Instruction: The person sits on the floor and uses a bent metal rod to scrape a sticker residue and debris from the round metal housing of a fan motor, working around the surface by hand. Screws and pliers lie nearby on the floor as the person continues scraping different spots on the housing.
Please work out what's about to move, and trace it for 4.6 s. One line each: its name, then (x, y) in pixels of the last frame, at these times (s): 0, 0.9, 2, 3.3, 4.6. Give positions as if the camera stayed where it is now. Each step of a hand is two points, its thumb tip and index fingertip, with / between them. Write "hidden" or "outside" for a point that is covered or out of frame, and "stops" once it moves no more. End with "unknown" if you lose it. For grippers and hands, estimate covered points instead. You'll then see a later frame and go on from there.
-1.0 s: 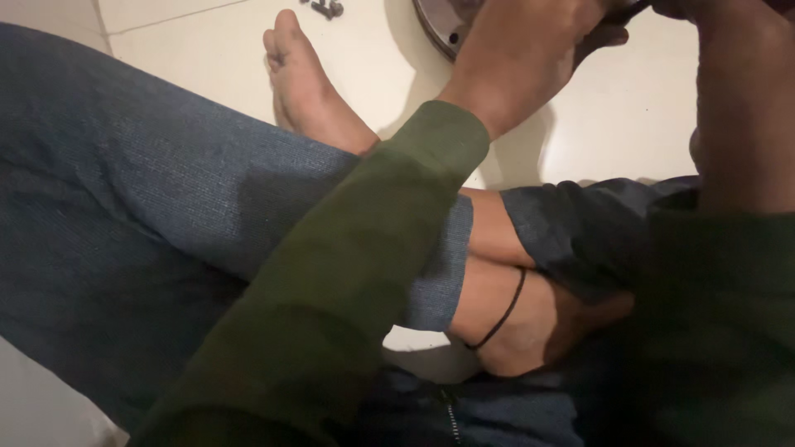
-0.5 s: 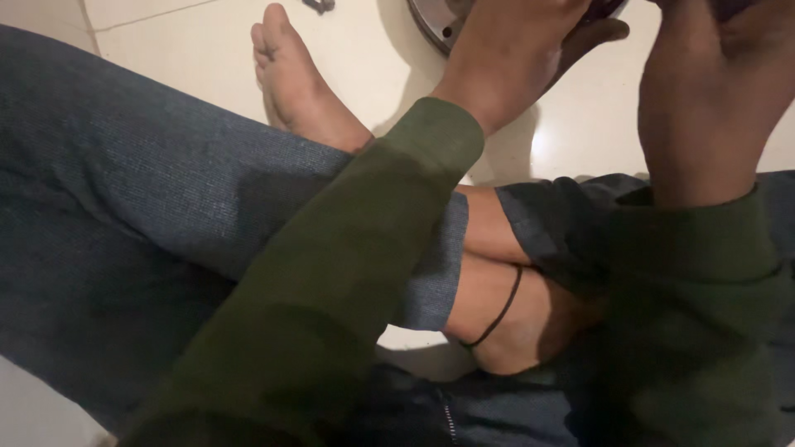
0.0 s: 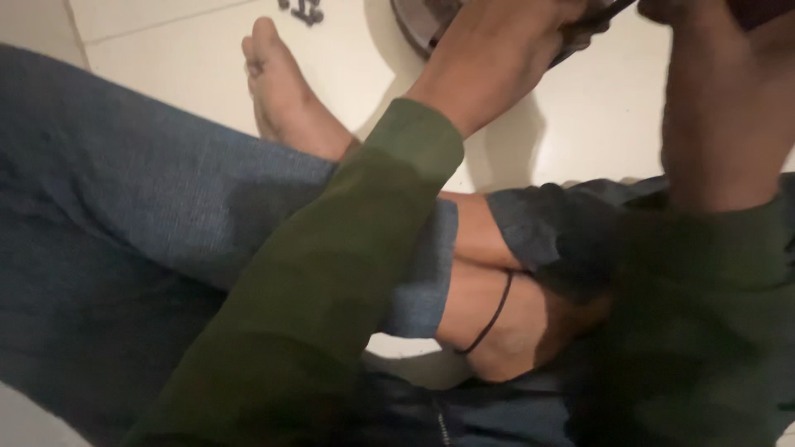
dark bent metal rod: (615, 9) outside (620, 0) outside outside
left hand: (573, 33)/(590, 9) (567, 30)/(596, 9) (590, 31)/(580, 7) (566, 27)/outside (583, 21)/outside
right hand: (686, 9)/(655, 0) outside outside outside outside

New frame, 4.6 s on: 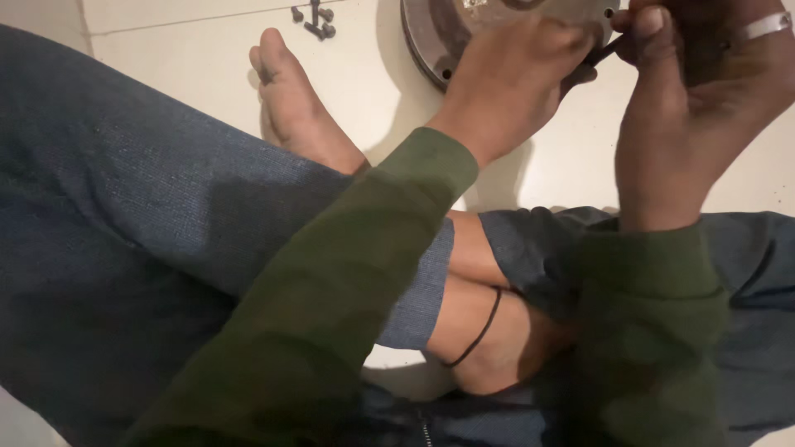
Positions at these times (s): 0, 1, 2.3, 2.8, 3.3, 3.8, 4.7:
left hand: (576, 67)/(576, 48) (576, 67)/(573, 54) (555, 69)/(569, 60) (556, 73)/(568, 63) (551, 64)/(566, 56) (583, 65)/(584, 45) (591, 68)/(581, 39)
right hand: (651, 37)/(650, 17) (637, 32)/(634, 52) (639, 50)/(637, 62) (637, 46)/(635, 55) (636, 39)/(632, 45) (646, 47)/(633, 47) (651, 58)/(635, 65)

